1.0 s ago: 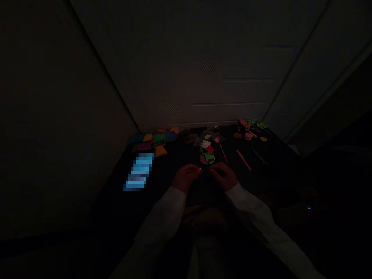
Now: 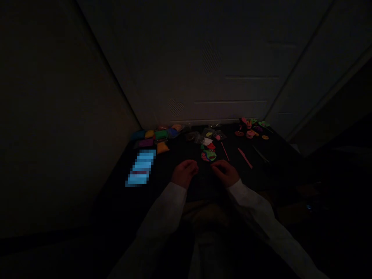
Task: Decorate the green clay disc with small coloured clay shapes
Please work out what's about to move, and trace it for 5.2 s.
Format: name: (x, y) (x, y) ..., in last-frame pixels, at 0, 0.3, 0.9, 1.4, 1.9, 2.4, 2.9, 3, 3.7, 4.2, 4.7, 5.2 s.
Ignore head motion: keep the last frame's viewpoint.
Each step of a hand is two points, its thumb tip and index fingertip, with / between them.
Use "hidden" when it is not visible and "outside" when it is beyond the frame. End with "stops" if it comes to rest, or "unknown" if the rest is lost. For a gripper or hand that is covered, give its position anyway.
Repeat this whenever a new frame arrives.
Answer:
small white clay piece: (196, 163) (194, 163) hidden hidden (197, 163) (195, 163) hidden hidden hidden (197, 164) (202, 169) (208, 174)
left hand: (192, 160)/(195, 160) (192, 159)/(195, 160) (194, 161)/(197, 160) (193, 160)/(196, 160) (194, 161)/(197, 160) (191, 159)/(194, 160) (192, 160)/(196, 161) (192, 160)/(195, 160) (194, 161)/(197, 161) (193, 160)/(197, 161) (201, 165)/(199, 158) (210, 175)/(210, 167)

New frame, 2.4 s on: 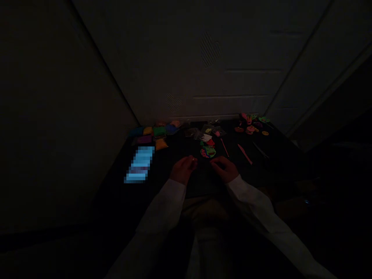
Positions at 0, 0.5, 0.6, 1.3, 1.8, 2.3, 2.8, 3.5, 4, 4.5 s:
small white clay piece: (194, 160) hidden hidden hidden (196, 161) (201, 165) (207, 170) hidden hidden (206, 173)
left hand: (189, 155)/(193, 157) (191, 157)/(194, 157) (191, 156)/(194, 156) (193, 157)/(196, 157) (192, 157)/(196, 157) (200, 162)/(197, 154) (209, 172)/(209, 163) (185, 160)/(185, 159) stops
right hand: (212, 164)/(210, 163) (212, 164)/(210, 163) (212, 164)/(210, 163) (212, 164)/(210, 163) (213, 164)/(210, 163) (206, 167)/(203, 162) (216, 164)/(212, 161) (212, 182)/(205, 173) (210, 186)/(203, 176) (208, 177)/(207, 171)

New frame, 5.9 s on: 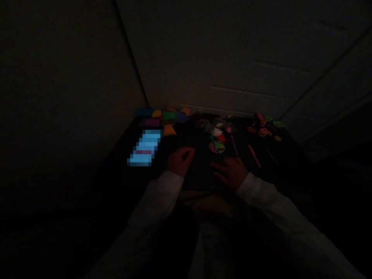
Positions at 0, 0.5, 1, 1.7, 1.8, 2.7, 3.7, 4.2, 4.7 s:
small white clay piece: (212, 164) hidden hidden hidden hidden (209, 163) (215, 167) (218, 170) (219, 170)
left hand: (194, 152)/(195, 151) (194, 152)/(195, 150) (194, 152)/(195, 151) (194, 152)/(195, 151) (194, 152)/(195, 151) (199, 157)/(199, 155) (214, 166)/(215, 163) (217, 170)/(217, 168) (217, 169)/(218, 167)
right hand: (215, 177)/(210, 165) (213, 180)/(208, 166) (213, 181)/(209, 165) (211, 184)/(206, 167) (212, 181)/(207, 165) (212, 164)/(212, 164) (220, 177)/(221, 171) (220, 178)/(221, 165) (221, 177)/(221, 165)

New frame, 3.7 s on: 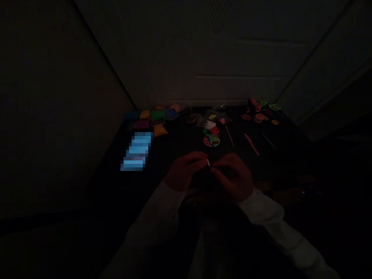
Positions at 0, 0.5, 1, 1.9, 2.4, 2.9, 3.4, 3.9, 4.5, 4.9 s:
left hand: (207, 162)/(208, 159) (209, 166)/(209, 164) (209, 165)/(210, 162) (209, 167)/(210, 167) (210, 168)/(211, 167) (210, 168)/(210, 168) (210, 168)/(210, 168) (211, 168)/(211, 168) (209, 167)/(210, 165) (212, 166)/(213, 164)

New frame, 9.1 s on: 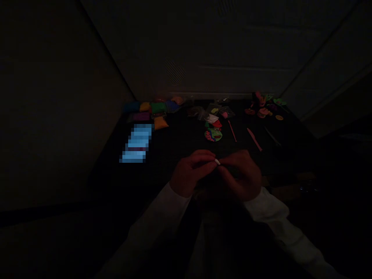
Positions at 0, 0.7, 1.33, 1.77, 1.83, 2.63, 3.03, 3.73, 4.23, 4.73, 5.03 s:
small white clay piece: (217, 162) (219, 165) (219, 166) (219, 165) (219, 165) (223, 118) (220, 121) stops
left hand: (215, 165)/(216, 162) (215, 166)/(217, 165) (215, 167)/(216, 165) (215, 166)/(216, 164) (215, 165)/(216, 164) (214, 121)/(211, 117) (217, 122)/(215, 121) stops
right hand: (222, 171)/(220, 163) (222, 171)/(219, 161) (222, 170)/(219, 163) (223, 169)/(221, 162) (223, 170)/(222, 163) (225, 120)/(223, 118) (224, 122)/(221, 121) stops

